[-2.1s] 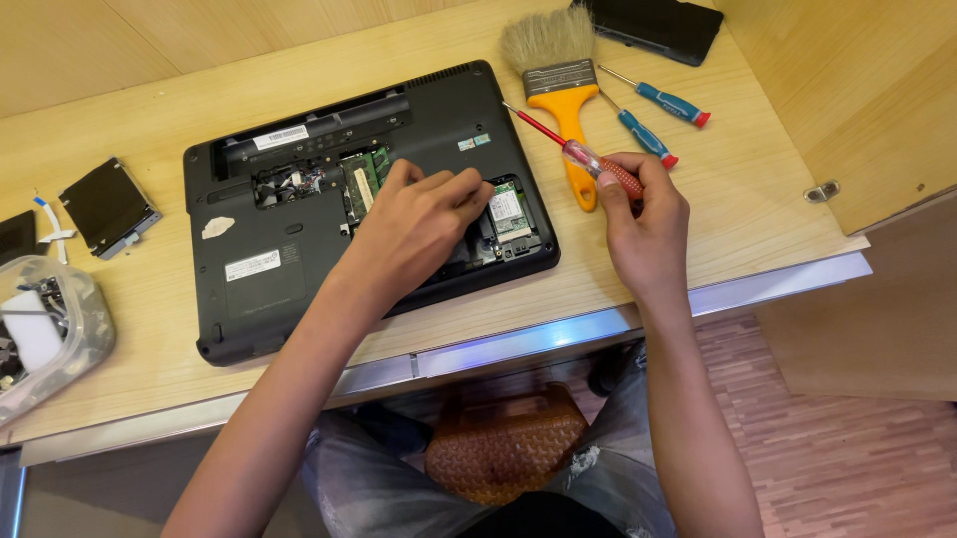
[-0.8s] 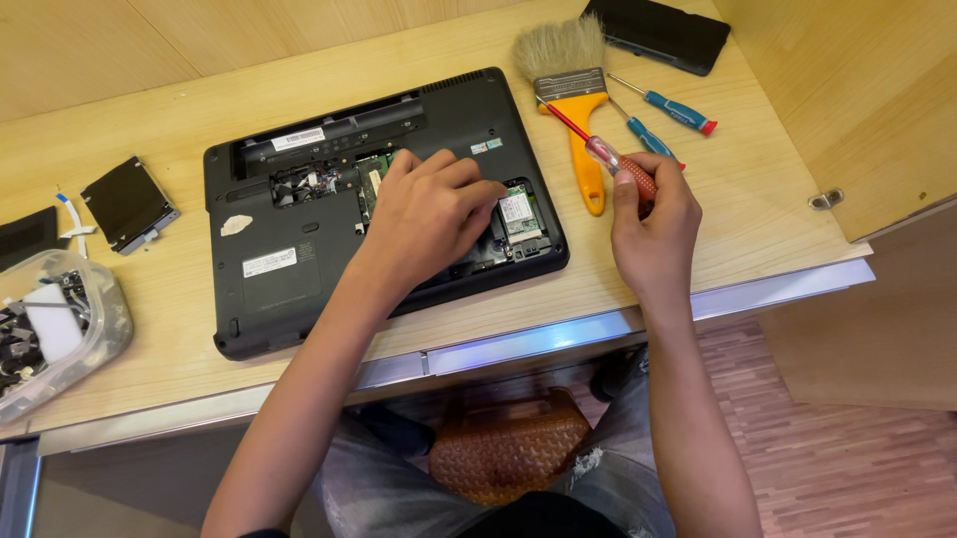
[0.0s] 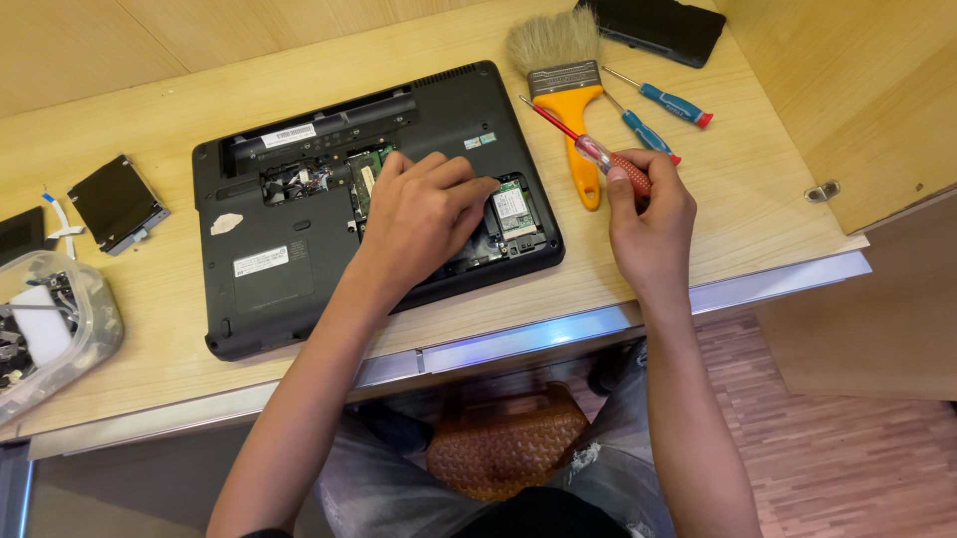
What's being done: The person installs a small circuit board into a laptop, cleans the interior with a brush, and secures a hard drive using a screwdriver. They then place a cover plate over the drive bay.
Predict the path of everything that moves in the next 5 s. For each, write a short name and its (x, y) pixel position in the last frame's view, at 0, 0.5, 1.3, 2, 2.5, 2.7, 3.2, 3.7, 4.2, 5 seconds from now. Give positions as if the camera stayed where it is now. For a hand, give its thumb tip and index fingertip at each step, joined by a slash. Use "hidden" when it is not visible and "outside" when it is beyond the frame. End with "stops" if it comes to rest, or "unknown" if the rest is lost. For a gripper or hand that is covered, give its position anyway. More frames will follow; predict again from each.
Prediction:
red-handled screwdriver: (592, 149) (592, 150) (588, 154) (632, 125) (718, 100) (735, 104) stops
left hand: (482, 190)/(490, 194) (482, 190)/(487, 195) (485, 199)/(476, 214) (483, 199)/(479, 204) (481, 195)/(474, 190) stops
right hand: (620, 172)/(618, 158) (621, 171)/(617, 157) (618, 173)/(611, 159) (647, 151)/(658, 135) (706, 145)/(737, 111) (571, 152)/(579, 120) (497, 188)/(522, 143) (502, 188)/(520, 142) (500, 190)/(519, 143) (490, 187)/(521, 142)

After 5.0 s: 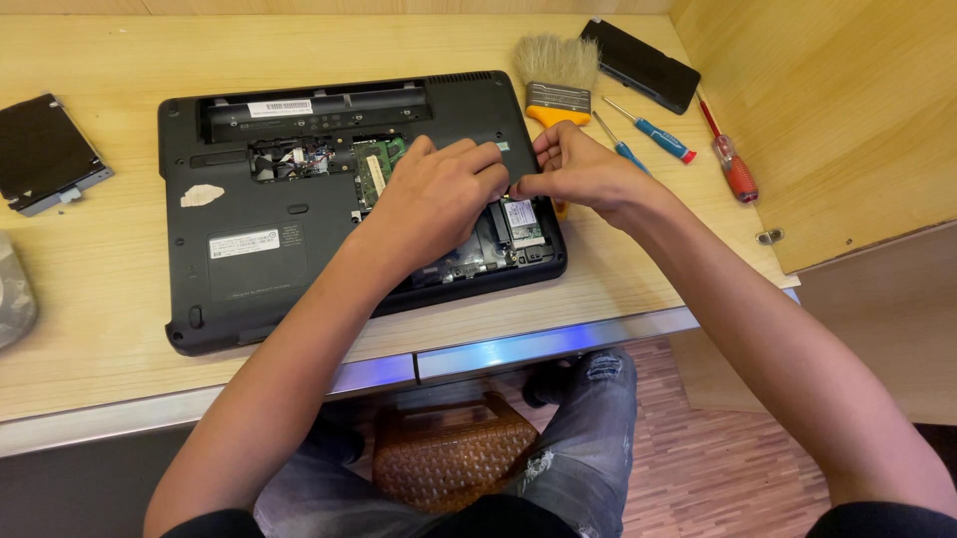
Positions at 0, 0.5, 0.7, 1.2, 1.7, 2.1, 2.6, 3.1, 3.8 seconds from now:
left hand: (492, 189)/(492, 189) (495, 187)/(492, 188) (494, 188)/(489, 191) (493, 188)/(489, 191) (494, 189)/(491, 191) (477, 189)/(486, 195) (495, 188)/(486, 193) (483, 201)/(484, 199) (487, 153)/(490, 151)
right hand: (505, 193)/(533, 154) (502, 197)/(532, 157) (502, 198)/(533, 158) (499, 192)/(532, 157) (500, 192)/(531, 156) (515, 195)/(528, 155) (518, 197)/(528, 156) (523, 178)/(535, 150) (506, 198)/(535, 155)

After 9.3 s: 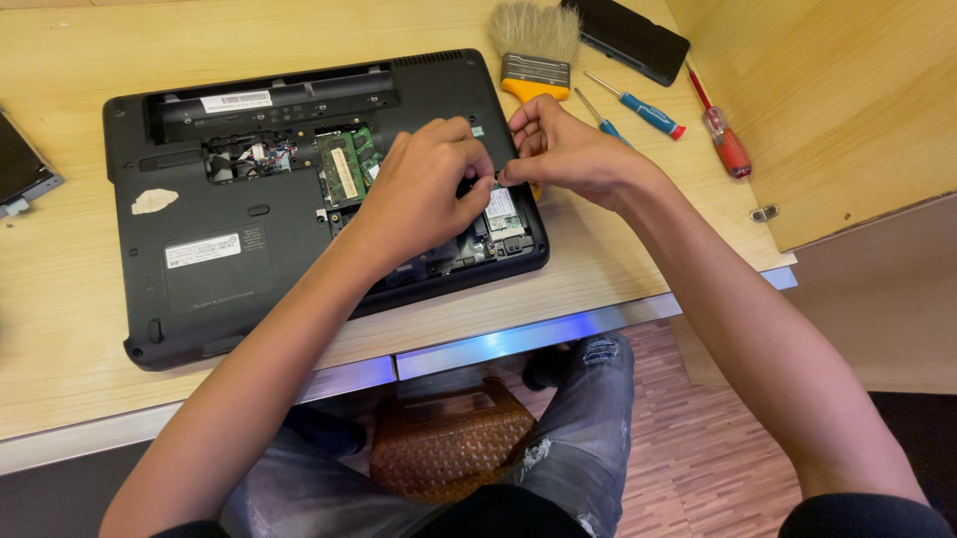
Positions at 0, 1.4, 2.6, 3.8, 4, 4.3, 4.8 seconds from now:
left hand: (488, 178)/(482, 186) (464, 160)/(465, 167) (452, 193)/(458, 167) (179, 269)/(181, 250) (65, 294)/(64, 274) (73, 303)/(87, 277) (66, 311)/(84, 285)
right hand: (507, 180)/(511, 131) (502, 176)/(509, 131) (484, 183)/(512, 131) (509, 148)/(523, 128) (513, 150)/(521, 132) (536, 153)/(542, 141) (573, 136)/(583, 113)

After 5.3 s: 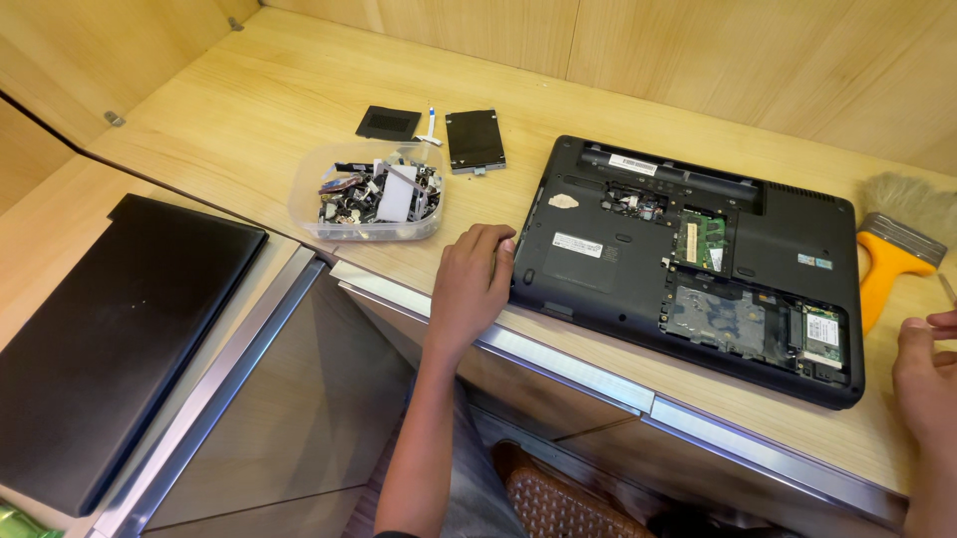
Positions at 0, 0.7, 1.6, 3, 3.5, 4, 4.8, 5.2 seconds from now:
black hard drive in metal caddy: (474, 140) (474, 140) (478, 124) (725, 313) (719, 311) (728, 314) (734, 317) (724, 315)
clear plastic tub of small parts: (369, 191) (369, 191) (339, 166) (374, 169) stops
left hand: (508, 244)/(515, 237) (475, 218)/(476, 213) (506, 130)/(451, 134) (717, 348)/(735, 274) (718, 352)/(735, 273) (729, 360)/(738, 280) (739, 354)/(744, 284) (701, 324)/(678, 286)
right hand: (919, 320)/(932, 322) (910, 322)/(948, 307) (912, 319)/(947, 306) (918, 329)/(954, 312) (909, 329)/(951, 313) (906, 329)/(941, 313) (885, 331)/(914, 315) (884, 333)/(912, 319)

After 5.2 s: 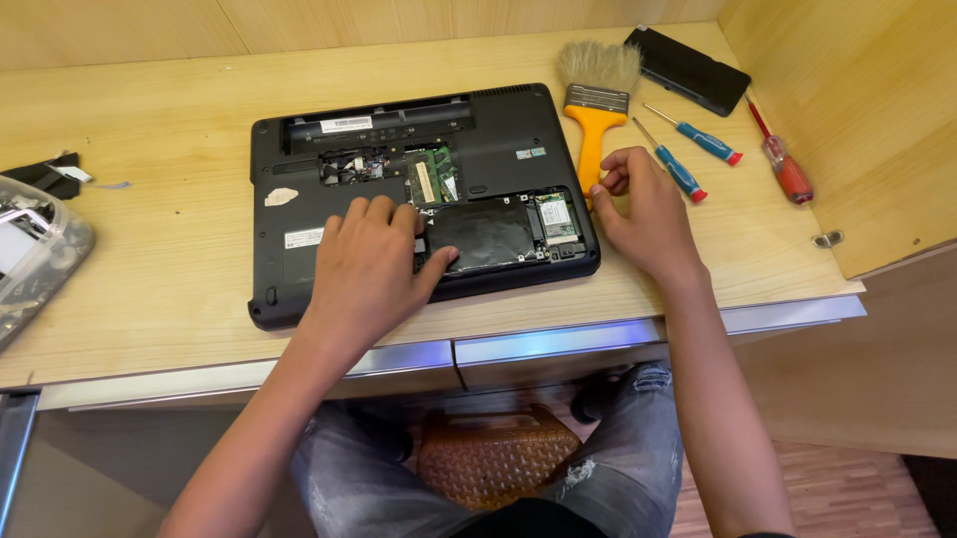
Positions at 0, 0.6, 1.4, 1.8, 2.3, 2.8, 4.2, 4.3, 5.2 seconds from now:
clear plastic tub of small parts: (30, 254) (30, 254) (30, 254) (30, 254) (30, 254) outside outside stops
small black cover plate: (45, 176) (45, 176) (45, 176) (45, 176) (45, 176) (45, 176) (18, 154) (21, 156) (485, 227)
white ribbon cable with blue tip: (72, 172) (72, 172) (72, 172) (72, 172) (72, 172) (72, 172) outside outside outside
left hand: (447, 262)/(414, 234) (426, 282)/(443, 270) (438, 251)/(486, 187) (440, 253)/(493, 185) (360, 225)/(349, 183) outside (70, 184)/(85, 176) (74, 205)/(97, 191) (426, 255)/(442, 239)
right hand: (596, 193)/(606, 173) (558, 202)/(582, 187) (433, 273)/(545, 196) (445, 267)/(553, 185) (483, 253)/(556, 208) (484, 261)/(538, 221) (486, 254)/(508, 225) (485, 255)/(509, 227) (588, 268)/(598, 227)

